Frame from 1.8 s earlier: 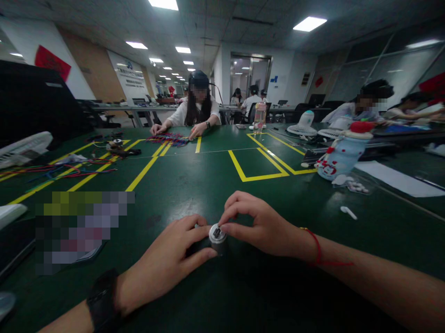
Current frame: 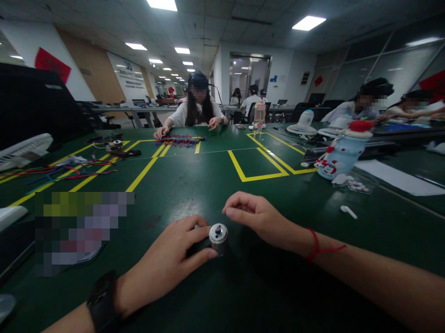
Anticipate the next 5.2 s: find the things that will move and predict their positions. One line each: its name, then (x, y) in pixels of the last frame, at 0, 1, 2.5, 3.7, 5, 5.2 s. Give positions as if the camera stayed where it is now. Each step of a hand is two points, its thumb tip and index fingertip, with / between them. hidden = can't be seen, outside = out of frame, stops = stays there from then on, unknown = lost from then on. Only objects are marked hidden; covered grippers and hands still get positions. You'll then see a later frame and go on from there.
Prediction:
small metal nut: (219, 231) (219, 231) (219, 231) (219, 231) (224, 212) (229, 238)
left hand: (217, 250)/(218, 245) (203, 251)/(208, 242) (210, 249)/(213, 244) (223, 247)/(226, 235) (206, 249)/(217, 226) (206, 248)/(219, 225)
right hand: (228, 210)/(226, 211) (213, 226)/(209, 221) (239, 247)/(234, 233) (241, 202)/(241, 203) (223, 215)/(221, 213) (233, 245)/(228, 239)

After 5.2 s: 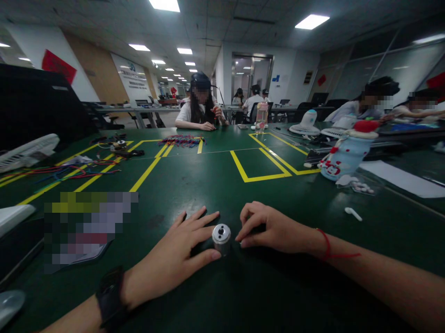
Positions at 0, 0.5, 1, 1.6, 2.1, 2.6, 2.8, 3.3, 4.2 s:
small metal nut: (238, 242) (234, 250) (237, 246) (218, 234) (226, 233) (221, 235) (221, 235) (221, 221) (223, 234)
left hand: (217, 253)/(228, 229) (209, 257)/(221, 235) (212, 256)/(224, 232) (214, 255)/(225, 231) (219, 256)/(230, 233) (214, 258)/(225, 240) (214, 258)/(225, 240) (216, 255)/(226, 233) (213, 252)/(223, 235)
right hand: (244, 251)/(238, 244) (255, 186)/(253, 190) (245, 255)/(239, 242) (220, 238)/(219, 234) (234, 235)/(227, 229) (255, 192)/(253, 196) (249, 202)/(248, 205) (226, 226)/(222, 222) (258, 186)/(257, 190)

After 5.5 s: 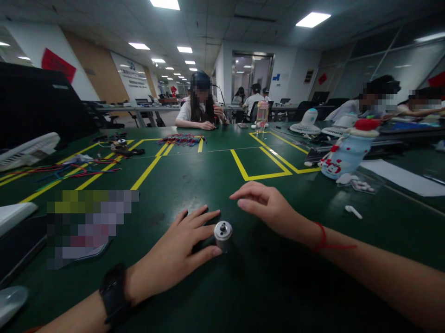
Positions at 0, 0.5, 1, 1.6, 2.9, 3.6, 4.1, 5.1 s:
small metal nut: (223, 228) (223, 228) (220, 223) (234, 234) (220, 224) stops
right hand: (239, 203)/(231, 200) (254, 184)/(252, 188) (223, 225)/(221, 222) (238, 237)/(234, 230) (220, 228)/(217, 223) (256, 178)/(252, 183) (225, 229)/(221, 221) (253, 190)/(252, 193)

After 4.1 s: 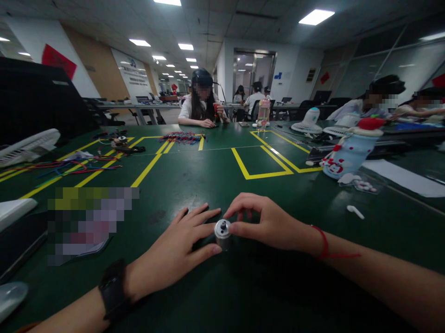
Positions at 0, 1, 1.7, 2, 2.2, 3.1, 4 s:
small metal nut: (224, 227) (224, 227) (236, 221) (222, 225) (226, 225) (227, 229) (238, 234)
right hand: (229, 230)/(225, 221) (258, 189)/(256, 191) (239, 225)/(235, 220) (226, 230)/(220, 226) (230, 223)/(225, 222) (270, 181)/(262, 180) (240, 239)/(238, 234)

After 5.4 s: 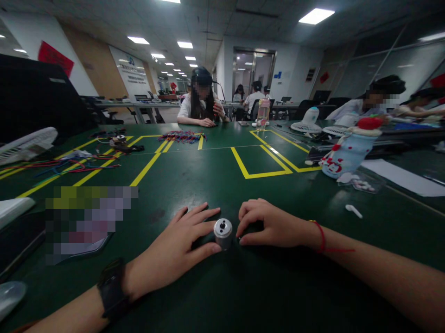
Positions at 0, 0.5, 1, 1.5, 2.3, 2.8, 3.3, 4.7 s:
small metal nut: (238, 240) (221, 225) (221, 226) (221, 226) (233, 234) (234, 240) (234, 240) (227, 227)
right hand: (242, 247)/(238, 238) (224, 229)/(218, 224) (259, 177)/(258, 182) (240, 219)/(236, 216) (236, 239)/(232, 234) (244, 199)/(244, 200) (250, 216)/(246, 209) (232, 230)/(226, 224)

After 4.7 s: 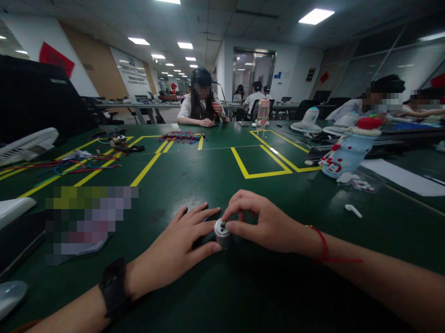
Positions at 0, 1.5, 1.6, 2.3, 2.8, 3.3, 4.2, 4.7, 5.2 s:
small metal nut: (224, 225) (240, 232) (240, 236) (242, 237) (230, 224) (212, 223) (220, 226) (225, 203) (237, 228)
right hand: (228, 227)/(223, 221) (245, 240)/(240, 235) (245, 241)/(241, 237) (261, 184)/(259, 187) (231, 230)/(229, 226) (211, 228)/(209, 224) (249, 186)/(248, 191) (228, 206)/(225, 203) (241, 225)/(234, 216)

